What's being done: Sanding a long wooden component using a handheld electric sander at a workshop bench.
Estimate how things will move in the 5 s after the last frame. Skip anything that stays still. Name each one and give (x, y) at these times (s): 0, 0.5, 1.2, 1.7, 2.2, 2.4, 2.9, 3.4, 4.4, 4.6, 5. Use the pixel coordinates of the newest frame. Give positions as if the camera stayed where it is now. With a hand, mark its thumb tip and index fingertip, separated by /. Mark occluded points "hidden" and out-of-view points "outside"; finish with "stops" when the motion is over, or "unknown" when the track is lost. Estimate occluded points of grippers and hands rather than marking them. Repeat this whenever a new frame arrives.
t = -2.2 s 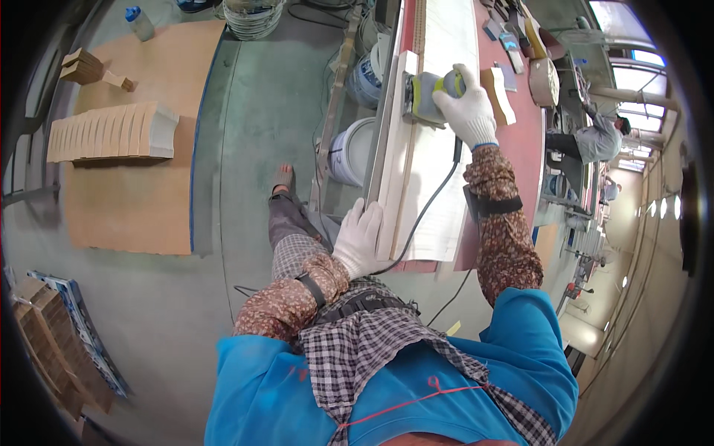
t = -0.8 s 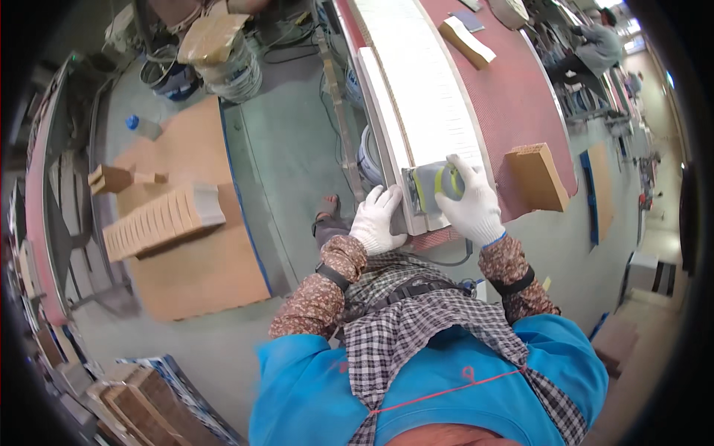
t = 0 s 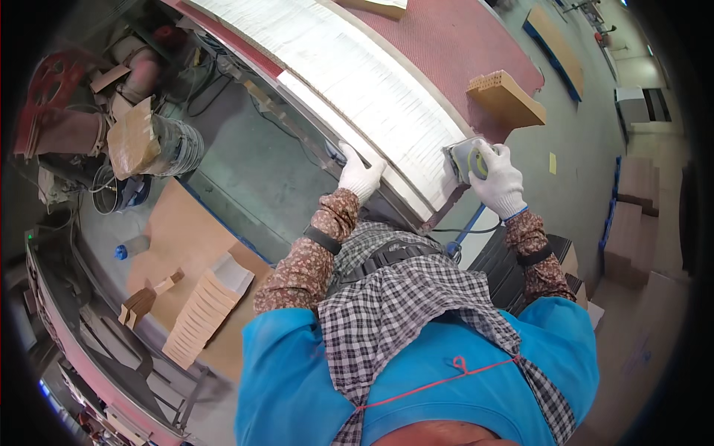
gray and green electric sander: (467, 161) (455, 146) (430, 115) (406, 120) (406, 95) (404, 88) (400, 83) (399, 76) (495, 173) (479, 182) (485, 166)
right hand: (472, 175)/(475, 142) (458, 162)/(459, 131) (434, 131)/(429, 98) (419, 124)/(411, 91) (415, 106)/(406, 72) (411, 98)/(404, 64) (409, 90)/(401, 55) (407, 83)/(401, 50) (492, 189)/(502, 161) (482, 198)/(490, 170) (481, 184)/(485, 156)

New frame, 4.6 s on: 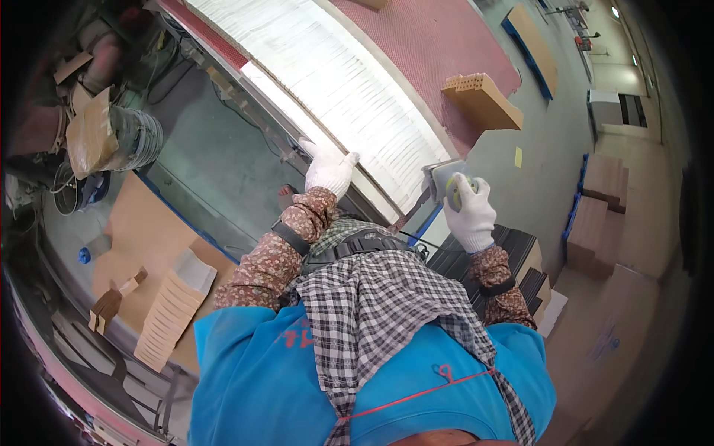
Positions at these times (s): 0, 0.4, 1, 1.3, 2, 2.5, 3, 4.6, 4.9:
gray and green electric sander: (448, 183) (456, 168) (450, 158) (442, 155) (438, 136) (433, 130) (427, 121) (410, 137) (418, 141)
right hand: (451, 199)/(460, 172) (450, 185)/(457, 157) (447, 183)/(449, 152) (442, 178)/(441, 149) (434, 158)/(434, 125) (430, 149)/(430, 116) (425, 142)/(423, 108) (418, 150)/(418, 114) (424, 160)/(425, 125)

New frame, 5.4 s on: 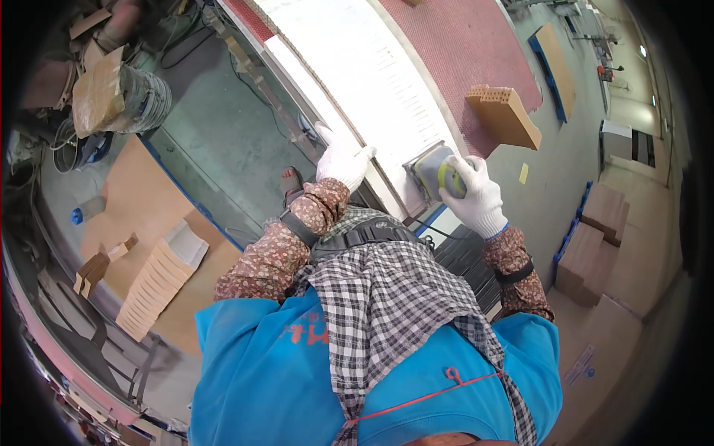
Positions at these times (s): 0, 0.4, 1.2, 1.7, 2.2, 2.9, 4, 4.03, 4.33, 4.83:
gray and green electric sander: (436, 173) (444, 177) (454, 164) (462, 165) (444, 190) (482, 164) (452, 125) (451, 119) (421, 87) (432, 101)
left hand: (373, 150)/(313, 127) (371, 150)/(312, 125) (402, 226)/(369, 157) (405, 212)/(377, 163) (407, 205)/(378, 165) (406, 208)/(376, 165) (406, 211)/(378, 167) stops
right hand: (446, 187)/(450, 156) (449, 196)/(454, 166) (453, 183)/(459, 152) (459, 185)/(463, 156) (454, 203)/(457, 172) (481, 180)/(491, 152) (461, 134)/(466, 99) (459, 128)/(464, 93) (430, 90)/(434, 52) (440, 105)/(447, 67)

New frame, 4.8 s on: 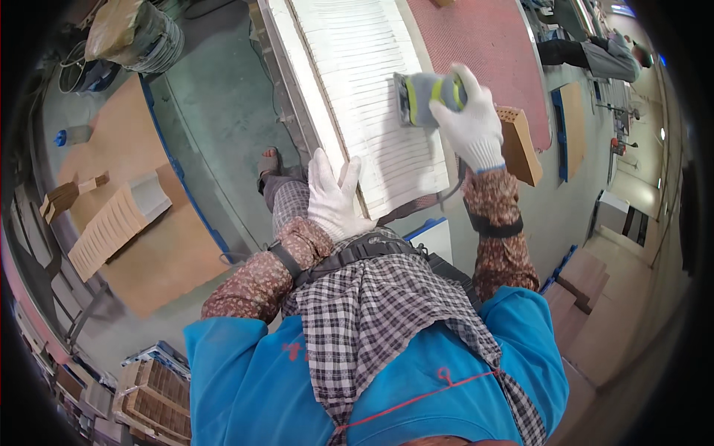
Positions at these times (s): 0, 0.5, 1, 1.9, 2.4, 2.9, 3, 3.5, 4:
gray and green electric sander: (430, 98) (462, 179) (453, 166) (446, 142) (420, 138) (396, 103) (405, 91) (384, 80) (374, 141)
left hand: (372, 218)/(354, 157) (380, 202)/(356, 149) (348, 207)/(334, 150) (279, 186)/(278, 174) (321, 113)/(291, 76) (319, 75)/(280, 48) (319, 76)/(279, 49) (321, 78)/(279, 52) (313, 76)/(281, 50)
right hand: (437, 103)/(456, 67) (465, 187)/(490, 160) (456, 182)/(492, 165) (453, 158)/(490, 142) (423, 151)/(447, 115) (400, 116)/(421, 80) (406, 106)/(427, 72) (395, 94)/(411, 55) (385, 164)/(397, 120)

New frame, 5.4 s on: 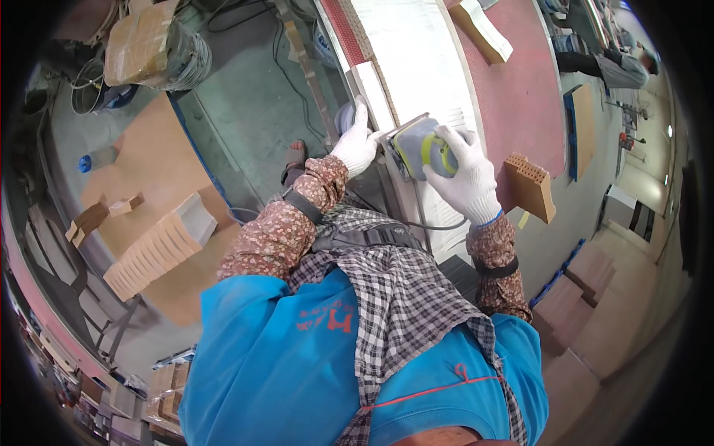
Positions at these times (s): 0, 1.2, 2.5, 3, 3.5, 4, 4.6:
gray and green electric sander: (422, 148) (407, 97) (395, 83) (373, 38) (439, 141) (460, 103) (449, 102)
right hand: (431, 167)/(438, 129) (417, 109)/(422, 65) (409, 93)/(410, 48) (387, 46)/(385, 4) (449, 154)/(460, 115) (465, 117)/(479, 84) (455, 112)/(467, 75)

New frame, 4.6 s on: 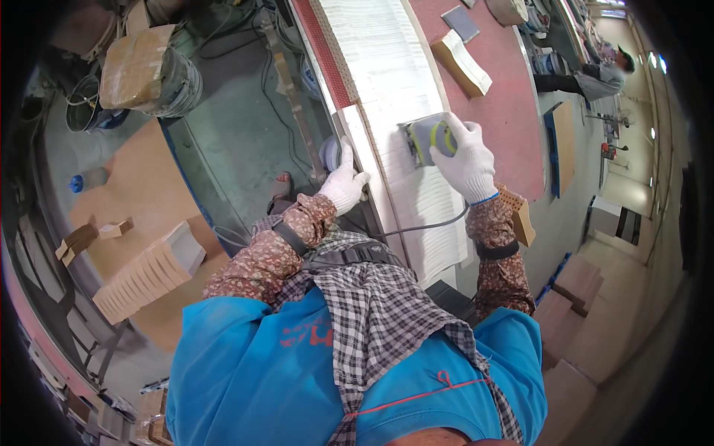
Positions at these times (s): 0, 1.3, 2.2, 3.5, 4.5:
gray and green electric sander: (430, 139) (425, 137) (459, 139) (430, 96) (461, 158)
right hand: (436, 149)/(447, 112) (431, 149)/(441, 113) (454, 153)/(465, 120) (439, 98)/(452, 66) (464, 167)/(486, 141)

